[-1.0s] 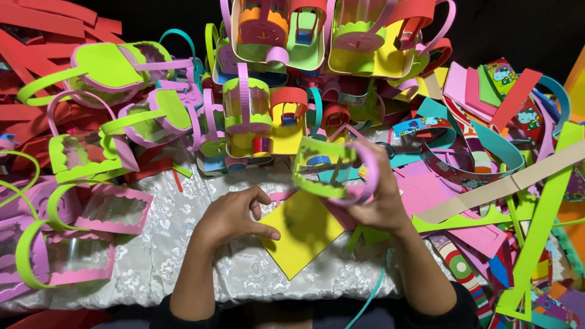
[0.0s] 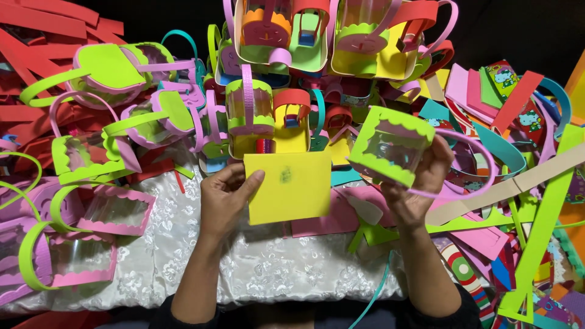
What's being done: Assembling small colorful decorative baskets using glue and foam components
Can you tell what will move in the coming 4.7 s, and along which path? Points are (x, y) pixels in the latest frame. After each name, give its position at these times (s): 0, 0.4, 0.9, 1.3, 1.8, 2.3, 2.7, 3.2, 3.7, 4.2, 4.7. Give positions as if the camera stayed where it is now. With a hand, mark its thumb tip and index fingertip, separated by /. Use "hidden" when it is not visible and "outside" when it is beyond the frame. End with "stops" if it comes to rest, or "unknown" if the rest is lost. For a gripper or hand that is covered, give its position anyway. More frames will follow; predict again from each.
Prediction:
green and pink foam basket with clear sides: (391, 146) (305, 203) (306, 207) (308, 206) (308, 205) (309, 204) (310, 199) (308, 191) (309, 178) (307, 183) (308, 186)
yellow foam rectangle: (288, 186) (281, 177) (306, 162) (312, 165) (316, 166) (318, 166) (314, 165) (285, 190) (307, 212) (310, 220) (308, 224)
left hand: (265, 175)/(261, 166) (261, 182)/(265, 150) (276, 191)/(278, 169) (278, 199)/(282, 172) (277, 202)/(286, 174) (277, 203)/(288, 174) (279, 206)/(285, 172) (281, 211)/(287, 168) (288, 218)/(287, 170) (262, 192)/(287, 180) (262, 189)/(294, 185)
right hand: (381, 188)/(429, 136) (322, 230)/(340, 200) (328, 236)/(339, 215) (331, 235)/(338, 215) (322, 234)/(338, 215) (323, 228)/(338, 214) (319, 227)/(342, 202) (321, 216)/(342, 168) (325, 206)/(337, 155) (322, 206)/(330, 159) (321, 204)/(327, 162)

